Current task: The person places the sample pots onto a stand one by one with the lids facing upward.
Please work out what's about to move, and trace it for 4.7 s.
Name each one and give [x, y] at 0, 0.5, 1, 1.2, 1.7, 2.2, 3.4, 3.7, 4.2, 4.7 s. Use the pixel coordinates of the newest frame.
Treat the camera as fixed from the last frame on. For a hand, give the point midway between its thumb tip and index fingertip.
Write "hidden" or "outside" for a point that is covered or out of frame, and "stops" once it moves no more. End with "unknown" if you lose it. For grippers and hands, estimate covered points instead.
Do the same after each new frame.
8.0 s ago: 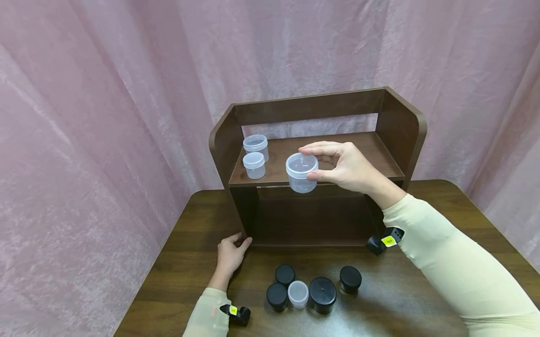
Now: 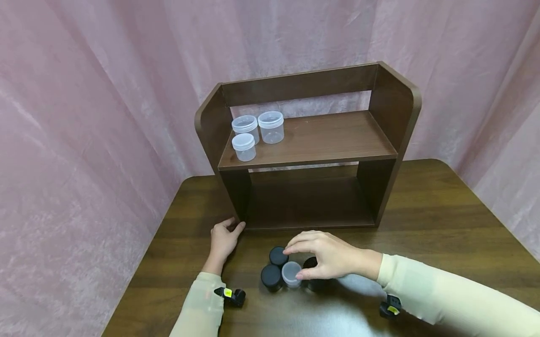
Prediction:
small clear sample pot: [292, 274] [292, 274] [293, 274] [292, 275] [291, 276] [291, 272] [295, 247] [298, 237] [300, 224] [299, 218]
right hand: [287, 264] [288, 271] [285, 275] [285, 278] [285, 278] [286, 274] [290, 243] [294, 232] [298, 219] [297, 211]

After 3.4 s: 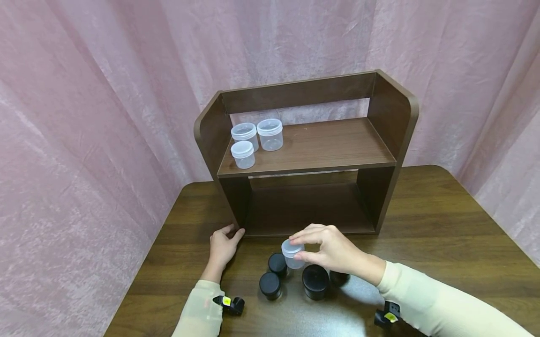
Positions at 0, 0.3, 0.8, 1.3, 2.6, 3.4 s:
small clear sample pot: [294, 254] [297, 244] [299, 231] [297, 225] [284, 166] [273, 155]
right hand: [289, 250] [293, 239] [297, 226] [295, 218] [283, 161] [270, 149]

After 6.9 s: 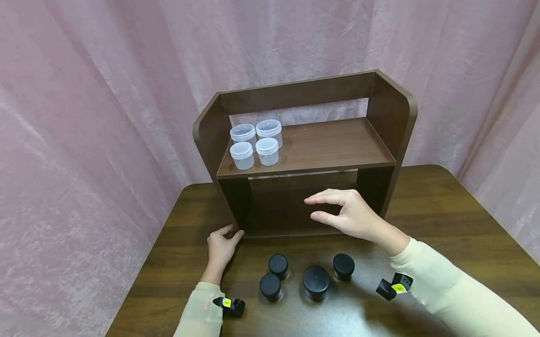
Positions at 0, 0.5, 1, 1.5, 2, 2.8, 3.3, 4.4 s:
large black sample pot: [316, 283] [316, 283] [316, 283] [315, 284] [314, 274] [317, 251] [316, 250] [314, 247]
right hand: [307, 210] [316, 256] [314, 285] [314, 286] [312, 278] [313, 253] [313, 252] [311, 240]

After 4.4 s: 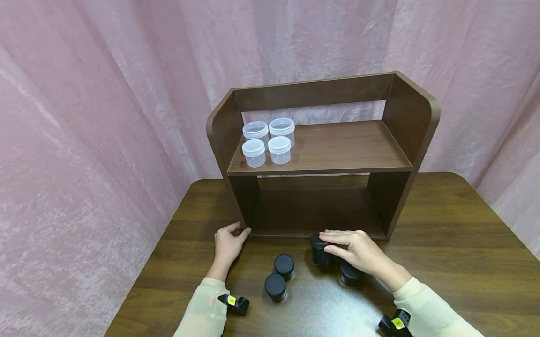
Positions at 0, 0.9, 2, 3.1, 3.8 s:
large black sample pot: [322, 250] [327, 242] [332, 213] [330, 166] [321, 149]
right hand: [319, 242] [327, 234] [333, 206] [331, 160] [320, 143]

